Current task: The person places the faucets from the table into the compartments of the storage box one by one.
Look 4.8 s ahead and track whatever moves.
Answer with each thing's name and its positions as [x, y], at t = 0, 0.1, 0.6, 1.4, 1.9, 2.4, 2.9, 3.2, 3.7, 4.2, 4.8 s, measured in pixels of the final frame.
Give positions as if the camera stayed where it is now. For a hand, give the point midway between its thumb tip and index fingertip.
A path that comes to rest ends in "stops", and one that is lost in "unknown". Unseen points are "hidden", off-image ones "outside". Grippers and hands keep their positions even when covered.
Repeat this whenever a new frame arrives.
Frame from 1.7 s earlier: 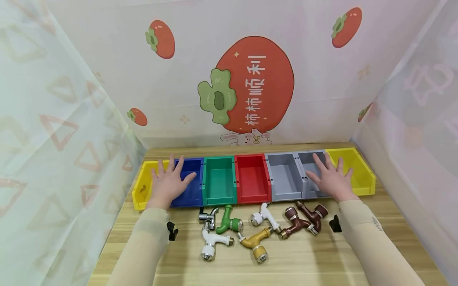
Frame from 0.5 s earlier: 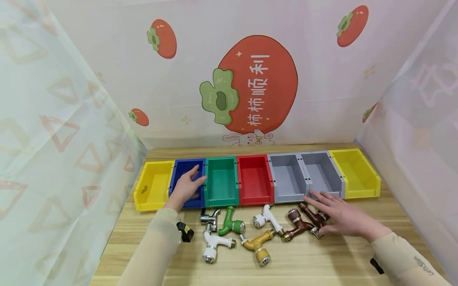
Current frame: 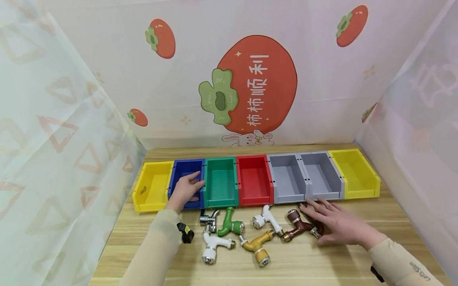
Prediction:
brown faucet: [316, 223] [316, 223] [316, 223] [312, 215] [312, 216] [313, 215] [315, 208] [316, 200] [323, 188] [330, 182] [341, 173]
right hand: [306, 227] [306, 228] [308, 232] [308, 233] [311, 232] [316, 230] [316, 219] [319, 213] [324, 202] [328, 196] [338, 186]

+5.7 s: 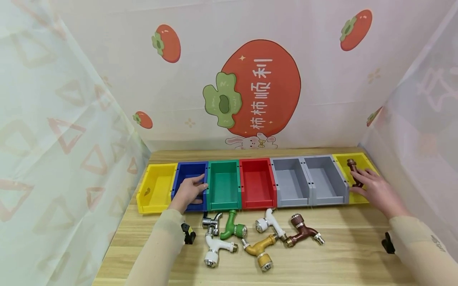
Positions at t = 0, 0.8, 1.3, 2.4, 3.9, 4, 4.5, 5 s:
brown faucet: [356, 175] [355, 184] hidden [354, 187] stops
right hand: [349, 183] [350, 173] [332, 180] [298, 218] [280, 232] [280, 233] [281, 238] [288, 237]

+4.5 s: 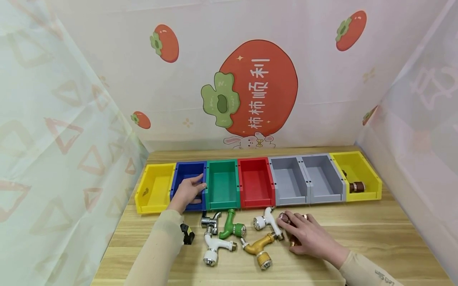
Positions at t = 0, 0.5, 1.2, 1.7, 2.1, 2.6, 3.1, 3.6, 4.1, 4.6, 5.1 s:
brown faucet: [294, 227] [296, 222] [309, 192] [318, 175] [321, 172] [320, 171] [322, 172] [322, 173] [321, 172] stops
right hand: [280, 236] [287, 235] [302, 205] [311, 187] [314, 183] [313, 180] [317, 179] [319, 180] [317, 180] [312, 181] [314, 177]

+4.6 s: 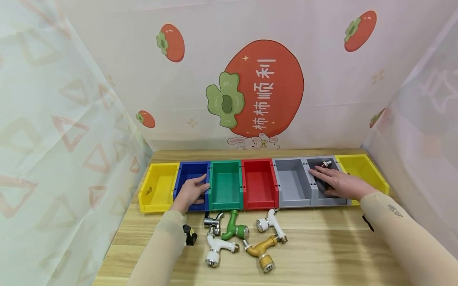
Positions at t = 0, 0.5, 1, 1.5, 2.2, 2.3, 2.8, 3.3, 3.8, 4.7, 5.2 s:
white faucet: [272, 221] [272, 221] [272, 221] [272, 221] [272, 221] [272, 221] [272, 221] [276, 229] [277, 229] [277, 226] [290, 202]
right hand: [317, 184] [318, 180] [313, 184] [292, 201] [273, 235] [271, 238] [270, 242] [274, 246] [273, 248] [273, 243] [286, 220]

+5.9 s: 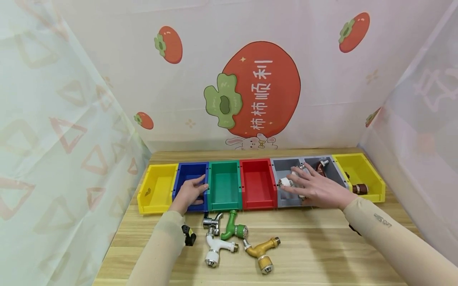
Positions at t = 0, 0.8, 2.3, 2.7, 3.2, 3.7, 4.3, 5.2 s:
golden yellow faucet: [261, 250] [261, 250] [261, 250] [261, 250] [261, 250] [264, 254] [271, 241] [278, 243]
left hand: [203, 180] [203, 180] [203, 180] [215, 182] [253, 221] [274, 262] [276, 257] [289, 264]
right hand: [291, 198] [288, 190] [298, 169] [304, 173] stops

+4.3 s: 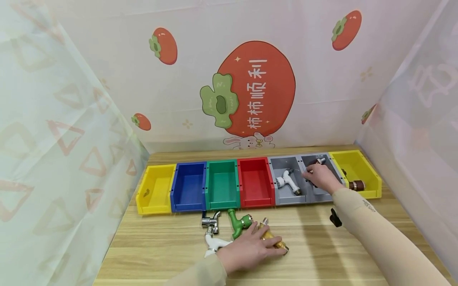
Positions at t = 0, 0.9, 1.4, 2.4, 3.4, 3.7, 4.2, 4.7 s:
golden yellow faucet: [269, 238] [276, 241] [279, 245] [267, 227] [257, 197] [252, 187] [249, 177] [252, 174]
left hand: [274, 254] [287, 261] [287, 270] [275, 251] [267, 220] [261, 209] [258, 198] [262, 192]

